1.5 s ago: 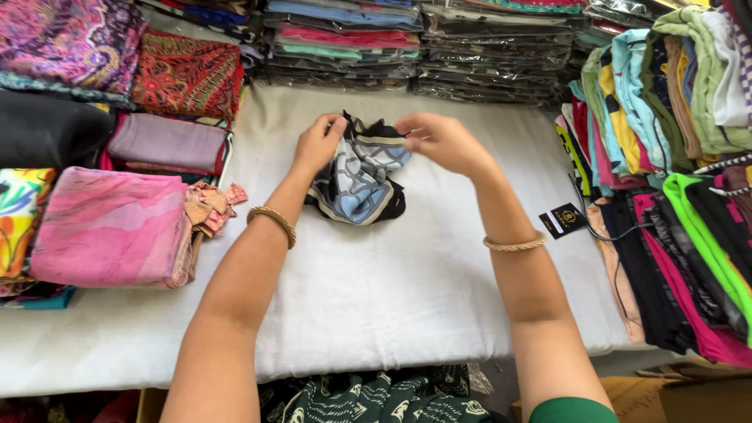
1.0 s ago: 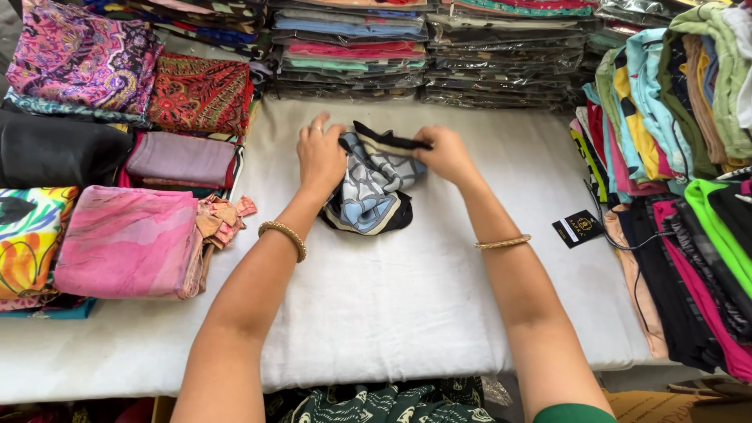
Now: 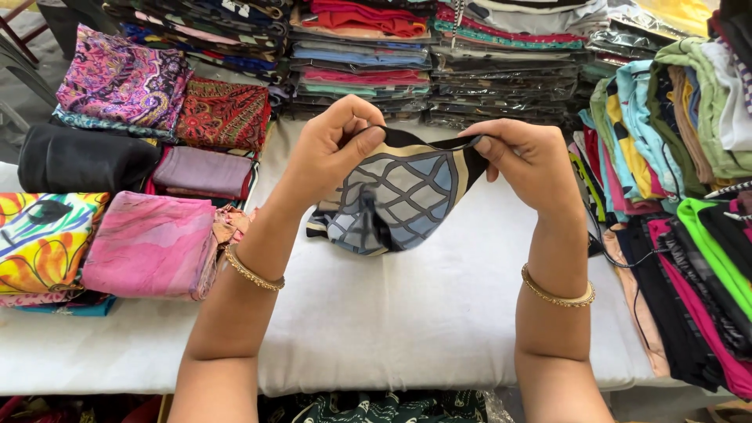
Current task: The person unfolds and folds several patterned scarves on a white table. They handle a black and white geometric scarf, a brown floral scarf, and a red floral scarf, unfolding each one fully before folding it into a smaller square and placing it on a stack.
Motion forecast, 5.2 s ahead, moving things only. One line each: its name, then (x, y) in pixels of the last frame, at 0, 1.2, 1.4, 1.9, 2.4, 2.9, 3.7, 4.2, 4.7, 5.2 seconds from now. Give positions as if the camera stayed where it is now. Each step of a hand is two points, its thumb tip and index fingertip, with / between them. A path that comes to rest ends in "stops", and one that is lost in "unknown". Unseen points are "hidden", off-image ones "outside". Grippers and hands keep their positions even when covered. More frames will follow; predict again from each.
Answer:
black-bordered geometric scarf: (394, 194) (379, 218) (392, 211) (401, 210) (432, 183) (415, 192) (429, 96) (417, 176) (419, 255) (421, 140)
left hand: (381, 135)/(377, 130) (411, 167)/(408, 156) (414, 165)/(403, 157) (415, 160)/(400, 153) (318, 155)/(327, 131) (251, 141)/(247, 118) (283, 120)/(262, 106) (274, 236)/(283, 227) (273, 186)/(282, 187) (231, 60)/(230, 56)
right hand: (476, 141)/(467, 133) (406, 180)/(405, 136) (421, 176)/(429, 163) (440, 190)/(436, 164) (704, 140)/(707, 131) (712, 171)/(730, 125) (730, 142)/(722, 147) (617, 253)/(614, 251) (593, 206)/(586, 205) outside

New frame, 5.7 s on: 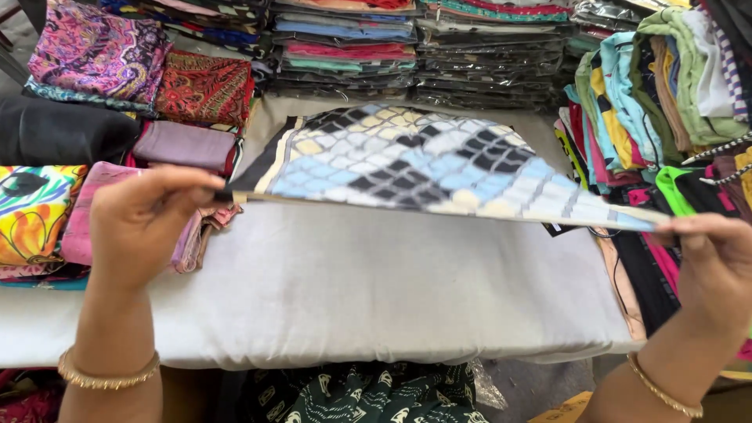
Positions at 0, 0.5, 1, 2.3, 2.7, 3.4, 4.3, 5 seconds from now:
black-bordered geometric scarf: (411, 162) (402, 235) (406, 276) (395, 241) (391, 235) (397, 179) (396, 168) (394, 178)
left hand: (205, 192)/(211, 182) (198, 305)/(214, 285) (261, 223)/(261, 220) (284, 190)/(292, 186) (258, 156)/(253, 154) (249, 82)/(247, 52) (258, 188)/(263, 181) (274, 152)/(274, 149)
right hand: (697, 240)/(690, 242) (732, 317)/(721, 317) (568, 220)/(563, 211) (515, 186)/(511, 163) (518, 182)/(514, 165) (558, 116)/(564, 112) (555, 213)/(553, 208) (508, 166)/(511, 161)

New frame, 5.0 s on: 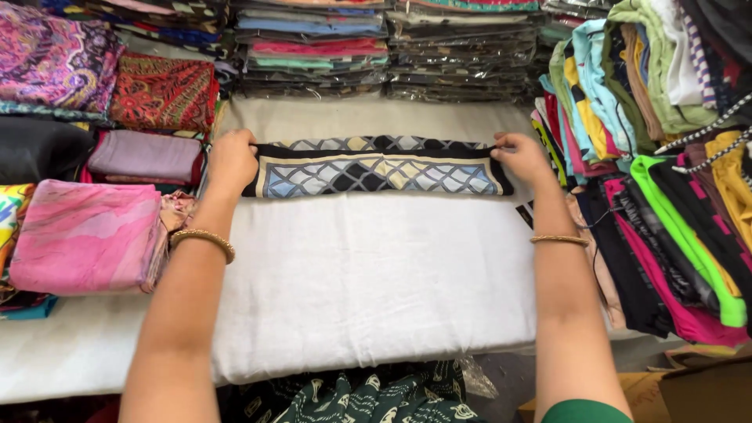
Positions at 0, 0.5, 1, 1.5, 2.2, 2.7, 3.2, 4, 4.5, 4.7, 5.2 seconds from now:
black-bordered geometric scarf: (378, 168) (378, 162) (389, 130) (388, 172) (384, 168) (333, 170) (324, 180) (363, 174) (401, 169) (431, 168) (396, 155)
left hand: (254, 146)/(253, 142) (244, 133)/(245, 129) (217, 99)/(205, 90) (270, 146)/(262, 136) (274, 142)/(268, 127) (288, 136)/(278, 115) (314, 133)/(311, 124) (342, 175)/(356, 132) (349, 181)/(362, 152) (358, 187)/(375, 156) (319, 142)/(316, 137)
right hand: (493, 152)/(496, 146) (517, 136)/(518, 134) (572, 119)/(588, 109) (512, 142)/(517, 136) (515, 138)/(525, 136) (360, 121)/(365, 116) (320, 128)/(324, 128) (399, 105)/(402, 97) (468, 100)/(474, 90) (513, 88)/(521, 78) (480, 114)/(479, 107)

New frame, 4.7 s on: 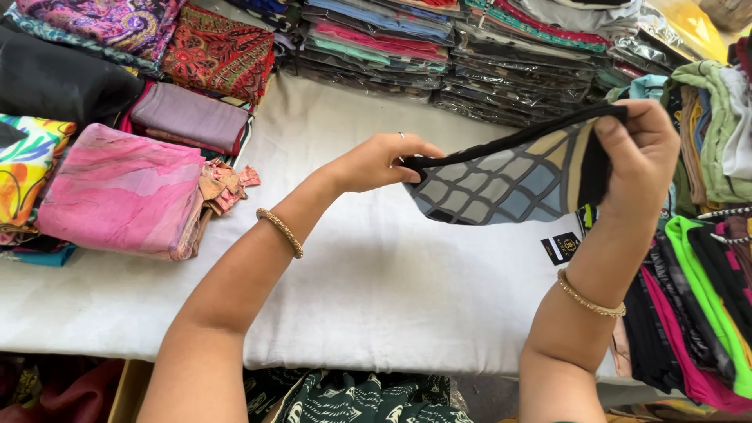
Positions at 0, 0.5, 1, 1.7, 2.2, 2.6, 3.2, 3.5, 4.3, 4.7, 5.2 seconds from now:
black-bordered geometric scarf: (508, 176) (460, 156) (424, 161) (426, 173) (410, 163) (399, 171) (396, 170) (398, 178) (401, 163) (395, 169) (388, 142)
left hand: (420, 179)/(445, 152) (387, 127)/(384, 121) (354, 150)/(366, 151) (435, 203)/(432, 173) (437, 187)/(427, 158) (375, 163)/(383, 143) (371, 124)/(376, 106) (397, 174)/(400, 145) (391, 162)/(377, 119) (422, 136)/(390, 110) (370, 118)/(393, 90)
right hand: (601, 118)/(611, 110) (540, 135)/(541, 127) (494, 188)/(481, 179) (486, 200)/(474, 194) (442, 163)/(437, 150) (414, 177)/(406, 167) (433, 129)/(419, 119) (395, 175)/(392, 152) (414, 163)/(419, 158) (407, 146)/(401, 141) (417, 148)/(419, 132)

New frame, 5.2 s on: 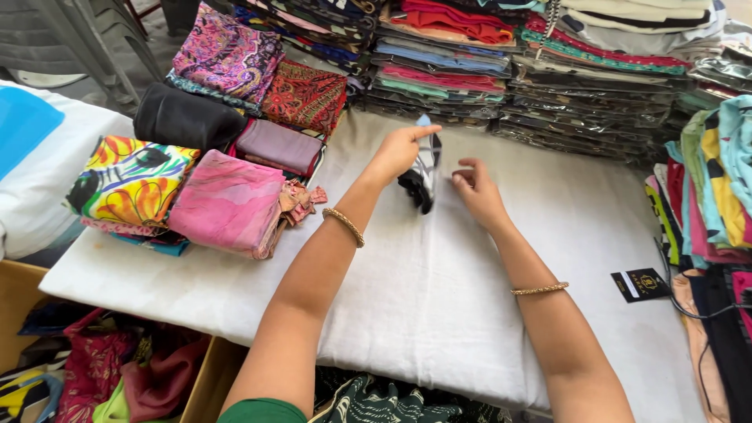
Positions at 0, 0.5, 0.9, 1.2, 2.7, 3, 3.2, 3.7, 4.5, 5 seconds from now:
black-bordered geometric scarf: (423, 170) (294, 99) (274, 118) (282, 132) (284, 138) stops
brown floral scarf: hidden hidden hidden hidden hidden hidden hidden hidden outside (629, 278)
red floral and purple scarf bundle: (94, 362) (94, 362) (94, 362) (94, 362) (94, 362) (94, 362) (104, 361) (0, 327) (693, 234) (593, 285)
left hand: (412, 150)/(434, 126) (288, 118)/(259, 78) (269, 138)/(229, 107) (285, 138)/(226, 124) outside (104, 348)/(105, 343) (109, 361)/(111, 349) outside (466, 247)/(484, 206) (494, 205)/(517, 167)
right hand: (456, 177)/(459, 162) (439, 195)/(438, 182) (437, 197)/(436, 184) (436, 196)/(435, 184) (437, 195)/(434, 182) (441, 193)/(438, 179) (444, 189)/(440, 177) (441, 186)/(436, 171) (692, 228)/(737, 164) (610, 300)/(616, 239)

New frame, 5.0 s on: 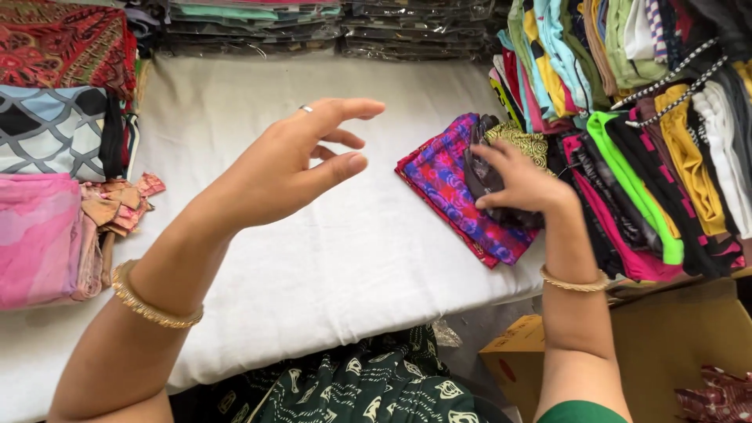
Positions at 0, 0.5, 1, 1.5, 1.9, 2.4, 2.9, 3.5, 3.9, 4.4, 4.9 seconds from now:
brown floral scarf: (488, 176) (413, 93) (210, 81) (262, 98) (288, 88) (327, 97) (353, 125) (315, 118) (270, 124) (259, 120) (268, 121)
red floral and purple scarf bundle: (464, 194) (468, 205) (488, 188) (571, 183) (517, 205) (533, 212) stops
left hand: (363, 157)/(375, 105) (396, 152)/(405, 87) outside/(130, 24) (194, 0)/(193, 52) (249, 24)/(275, 28) (251, 42)/(227, 0) (256, 67)/(271, 49) (229, 58)/(230, 47) (195, 74)/(161, 34) (333, 148)/(335, 133) (349, 169)/(349, 143)
right hand: (479, 203)/(473, 147) (450, 135)/(449, 86) (463, 173)/(465, 139) (587, 141)/(598, 125) (486, 161)/(491, 130) (396, 49)/(387, 35) (432, 52)/(438, 37) (412, 44)/(409, 25) (381, 71)/(373, 43) (373, 135)/(360, 123) (368, 123)/(367, 109)

